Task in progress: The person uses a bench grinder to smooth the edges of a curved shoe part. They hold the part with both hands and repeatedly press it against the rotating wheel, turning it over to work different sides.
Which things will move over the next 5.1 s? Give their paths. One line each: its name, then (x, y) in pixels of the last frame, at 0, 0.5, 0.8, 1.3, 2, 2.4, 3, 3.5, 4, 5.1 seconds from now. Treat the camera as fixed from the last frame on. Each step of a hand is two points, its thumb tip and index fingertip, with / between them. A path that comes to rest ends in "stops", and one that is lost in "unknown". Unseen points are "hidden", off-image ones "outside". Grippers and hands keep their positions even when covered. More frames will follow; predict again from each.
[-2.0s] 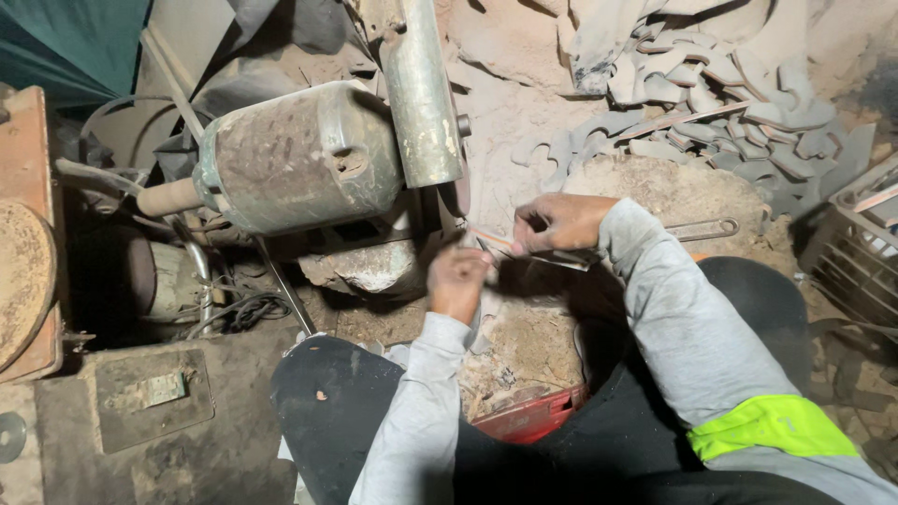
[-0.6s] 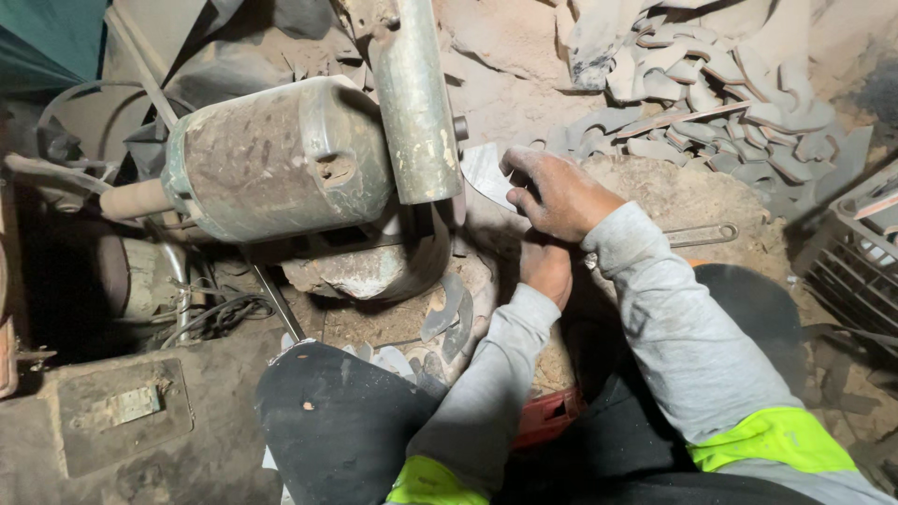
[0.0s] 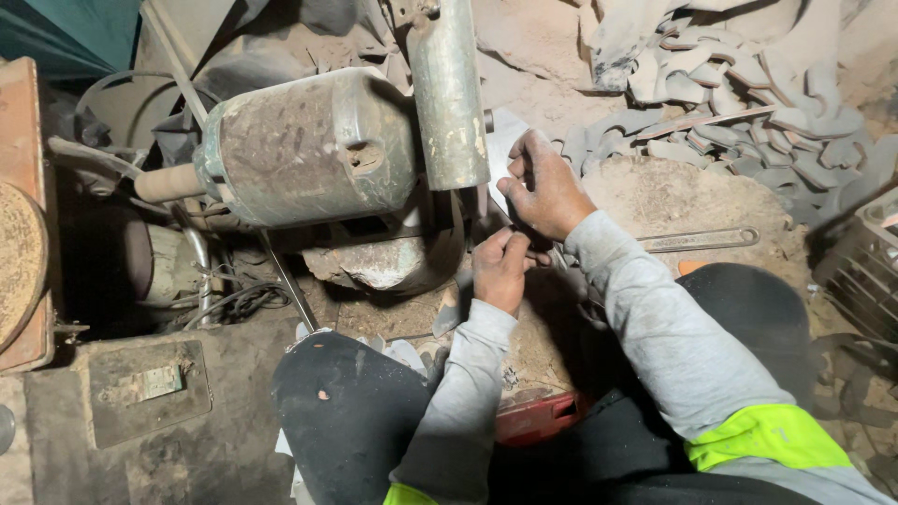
curved grey shoe part with orange-striped edge: (502, 168) (500, 163) (515, 206) (526, 210) (500, 179) (499, 187) (544, 240) (506, 208) (494, 174) (491, 217)
left hand: (524, 234)/(536, 244) (516, 231)/(529, 239) (590, 258)/(595, 271) (535, 262)/(525, 265) (529, 221)/(542, 218) (538, 234)/(546, 235) (601, 255)/(606, 271) (521, 264)/(503, 241) (506, 231)/(500, 220) (508, 267)/(495, 235)
right hand: (503, 183)/(517, 159) (501, 174)/(515, 147) (536, 227)/(535, 203) (542, 217)/(541, 220) (499, 169)/(514, 170) (502, 182)/(518, 183) (552, 244)/(553, 241) (518, 202)/(518, 191) (503, 197)/(505, 167) (499, 239)/(497, 207)

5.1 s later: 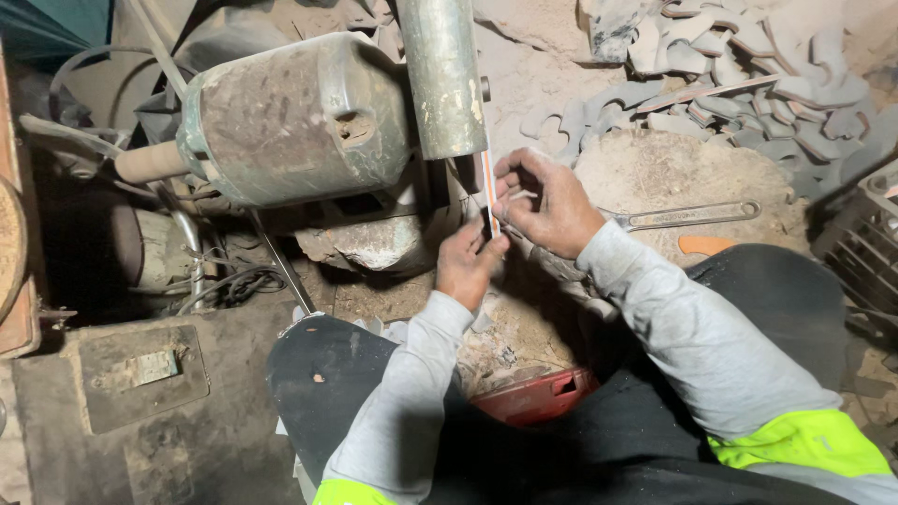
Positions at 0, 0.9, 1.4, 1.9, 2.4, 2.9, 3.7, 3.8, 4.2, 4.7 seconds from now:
curved grey shoe part with orange-striped edge: (490, 189) (490, 173) (492, 198) (489, 187) (489, 185) (523, 204) (492, 156) (492, 157) (490, 162) (500, 213)
left hand: (508, 242)/(494, 210) (501, 213)/(489, 194) (511, 259)/(498, 220) (507, 245)/(496, 204) (507, 252)/(502, 213) (513, 253)/(492, 211) (501, 214)/(494, 183) (502, 213)/(495, 179) (501, 211)/(495, 187) (510, 263)/(490, 220)
right hand: (498, 212)/(496, 178) (497, 169)/(496, 142) (508, 228)/(506, 197) (501, 212)/(500, 177) (503, 211)/(504, 184) (536, 195)/(513, 149) (502, 178)/(502, 149) (499, 177)/(501, 147) (497, 176)/(501, 149) (512, 238)/(502, 196)

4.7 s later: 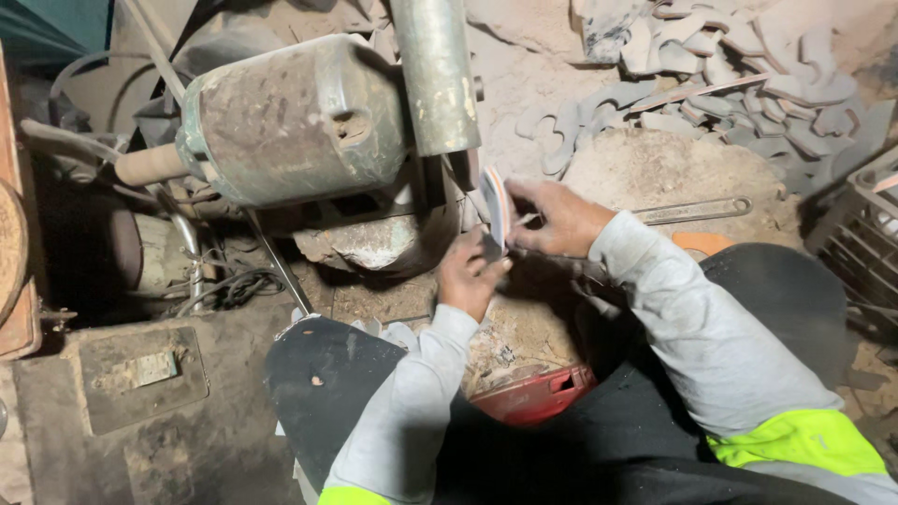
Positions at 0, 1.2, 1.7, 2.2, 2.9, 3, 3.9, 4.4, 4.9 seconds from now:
curved grey shoe part with orange-striped edge: (495, 210) (493, 166) (498, 174) (486, 176) (485, 177) (485, 177) (486, 186) (500, 189) (492, 197)
left hand: (506, 260)/(486, 218) (503, 222)/(499, 193) (504, 234)/(490, 194) (496, 222)/(499, 195) (494, 222)/(499, 197) (494, 222)/(500, 199) (495, 235)/(499, 209) (509, 248)/(494, 209) (505, 256)/(507, 229)
right hand: (508, 235)/(497, 193) (495, 176)/(499, 149) (498, 185)/(504, 165) (489, 173)/(494, 144) (489, 171)/(495, 143) (490, 175)/(496, 148) (489, 186)/(492, 162) (501, 201)/(500, 172) (493, 207)/(501, 189)

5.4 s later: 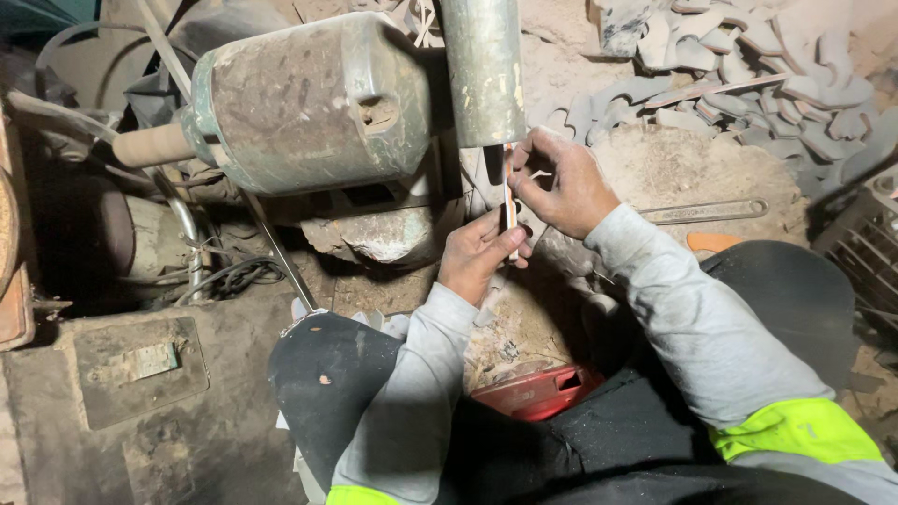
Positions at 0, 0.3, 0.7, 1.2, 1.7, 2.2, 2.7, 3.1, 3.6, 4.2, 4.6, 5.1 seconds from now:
curved grey shoe part with orange-striped edge: (508, 185) (509, 209) (514, 202) (536, 197) (521, 162) (510, 171) (505, 218) (517, 316) (365, 342) hidden hidden hidden
curved grey shoe part with orange-striped edge: hidden hidden hidden hidden hidden hidden hidden hidden (466, 301) (456, 288) (447, 276) (478, 268)
left hand: (517, 234)/(524, 214) (523, 261)/(523, 241) (513, 251)/(487, 218) (525, 246)/(495, 213) (528, 226)/(518, 185) (519, 216)/(526, 193) (478, 262)/(462, 231) (476, 290)/(471, 284) (344, 332)/(316, 310) (319, 434)/(312, 438) (382, 292)/(377, 279) (489, 293)/(483, 278)
right hand: (512, 177)/(523, 169) (511, 212)/(516, 194) (531, 216)/(527, 189) (576, 205)/(559, 180) (525, 174)/(531, 148) (520, 166)/(528, 138) (540, 243)/(520, 216) (562, 280)/(550, 260) (556, 278)/(546, 258) (479, 307)/(479, 297) (439, 289)/(431, 270) (459, 282)/(470, 270)

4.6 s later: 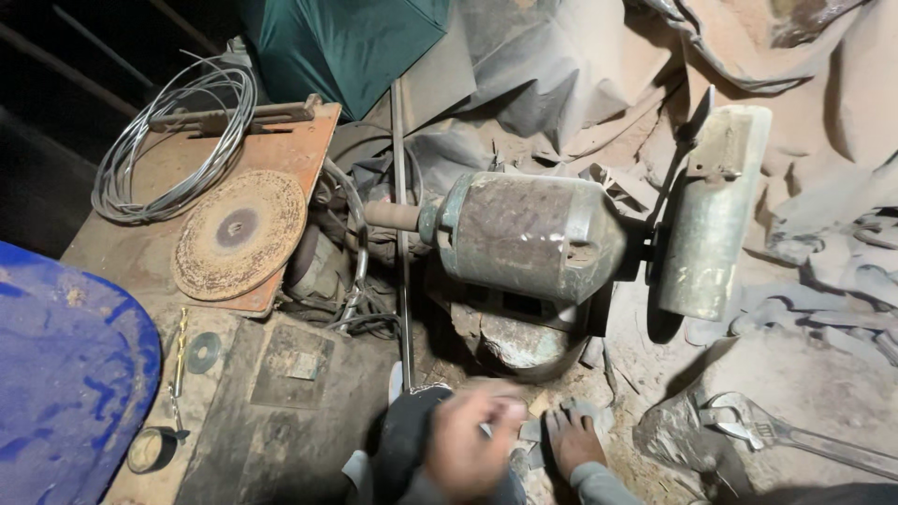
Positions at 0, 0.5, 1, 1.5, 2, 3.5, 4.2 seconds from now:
curved grey shoe part with orange-striped edge: (561, 418) (608, 428) (714, 382) (708, 364) (700, 377) (699, 365) (711, 360)
left hand: (515, 411)/(512, 396) (612, 459)/(607, 439) (715, 429)/(710, 431) (714, 408)/(730, 418) (715, 427)/(724, 435) (660, 417)/(649, 366) (682, 395)/(694, 404)
right hand: (542, 425)/(540, 402) (569, 428)/(581, 421) (694, 353)/(698, 312) (687, 338)/(691, 284) (684, 353)/(689, 298) (684, 363)/(700, 322) (691, 324)/(688, 316)

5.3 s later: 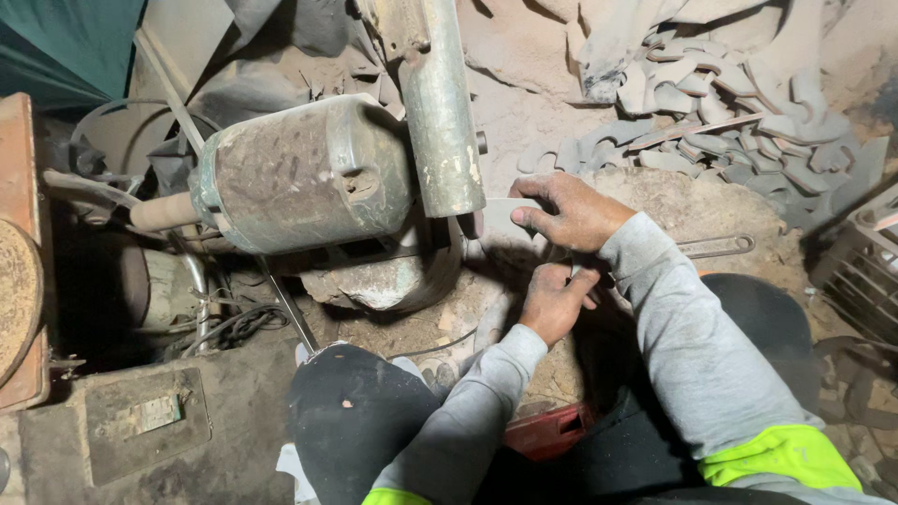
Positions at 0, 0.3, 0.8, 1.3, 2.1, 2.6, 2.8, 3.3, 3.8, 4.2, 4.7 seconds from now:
curved grey shoe part with orange-striped edge: (514, 227) (512, 224) (528, 226) (510, 222) (540, 263) (512, 229) (511, 232) (519, 223) (558, 235) (549, 234) (527, 215)
left hand: (595, 274)/(595, 285) (595, 271)/(594, 284) (565, 266)/(578, 274) (501, 265)/(496, 251) (524, 272)/(534, 279) (580, 273)/(581, 269) (585, 271)/(588, 274) (589, 261)/(591, 267) (562, 279)/(565, 266) (513, 261)/(538, 268) (575, 254)/(586, 267)
right hand: (514, 217)/(518, 212) (512, 214)/(517, 205) (510, 197)/(514, 187) (521, 210)/(508, 193) (548, 263)/(531, 220) (522, 211)/(523, 201) (517, 212)/(519, 197) (513, 202)/(513, 188) (547, 214)/(539, 171) (543, 239)/(537, 234) (509, 194)/(510, 189)

